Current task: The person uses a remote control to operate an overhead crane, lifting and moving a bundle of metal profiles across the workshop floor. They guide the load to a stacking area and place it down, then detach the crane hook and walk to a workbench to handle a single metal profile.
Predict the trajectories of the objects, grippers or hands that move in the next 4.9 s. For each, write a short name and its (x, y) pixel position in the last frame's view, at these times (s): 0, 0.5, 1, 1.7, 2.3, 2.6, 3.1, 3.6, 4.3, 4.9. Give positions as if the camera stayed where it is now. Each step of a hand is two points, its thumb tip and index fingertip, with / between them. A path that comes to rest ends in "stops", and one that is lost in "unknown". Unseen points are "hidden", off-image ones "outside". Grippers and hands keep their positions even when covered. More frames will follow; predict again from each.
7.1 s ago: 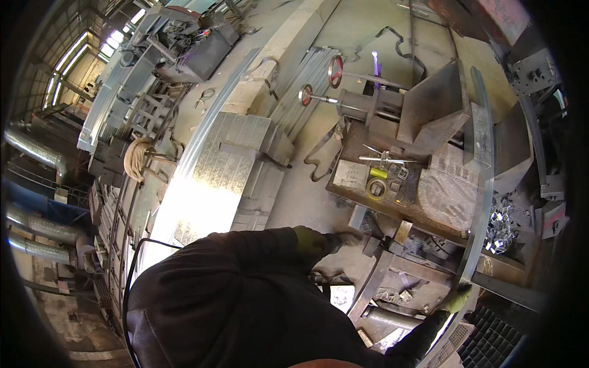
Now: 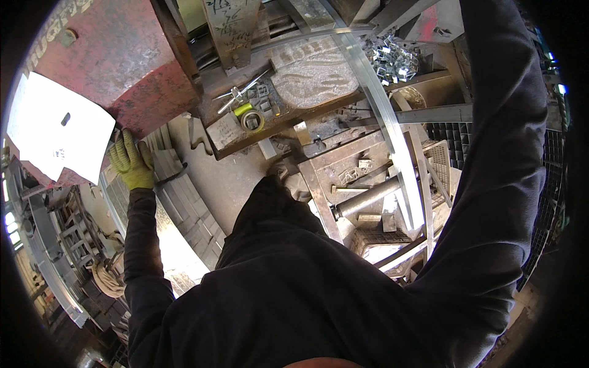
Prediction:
short rectangular metal block: (369, 219) (369, 219) (369, 219) (369, 219) (369, 219) (369, 219) (369, 219) (369, 219) (371, 215) (354, 211)
left hand: (140, 142)/(125, 129) (150, 144)/(136, 131) (158, 148)/(146, 133) (169, 151)/(158, 135) (247, 196)/(251, 186) (236, 204)/(240, 193) (178, 231)/(178, 222) (293, 217)/(301, 207) (339, 217)/(343, 203) (342, 219)/(349, 208)

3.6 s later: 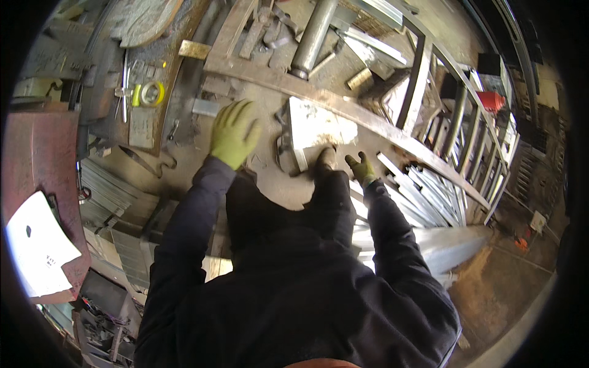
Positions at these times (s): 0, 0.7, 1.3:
short rectangular metal block: (359, 78) (359, 78) (339, 86)
left hand: (256, 123)/(251, 104) (300, 73)/(291, 58) (312, 77)/(305, 58)
right hand: (346, 157)/(358, 154) (343, 80)/(351, 85) (342, 103)/(346, 98)

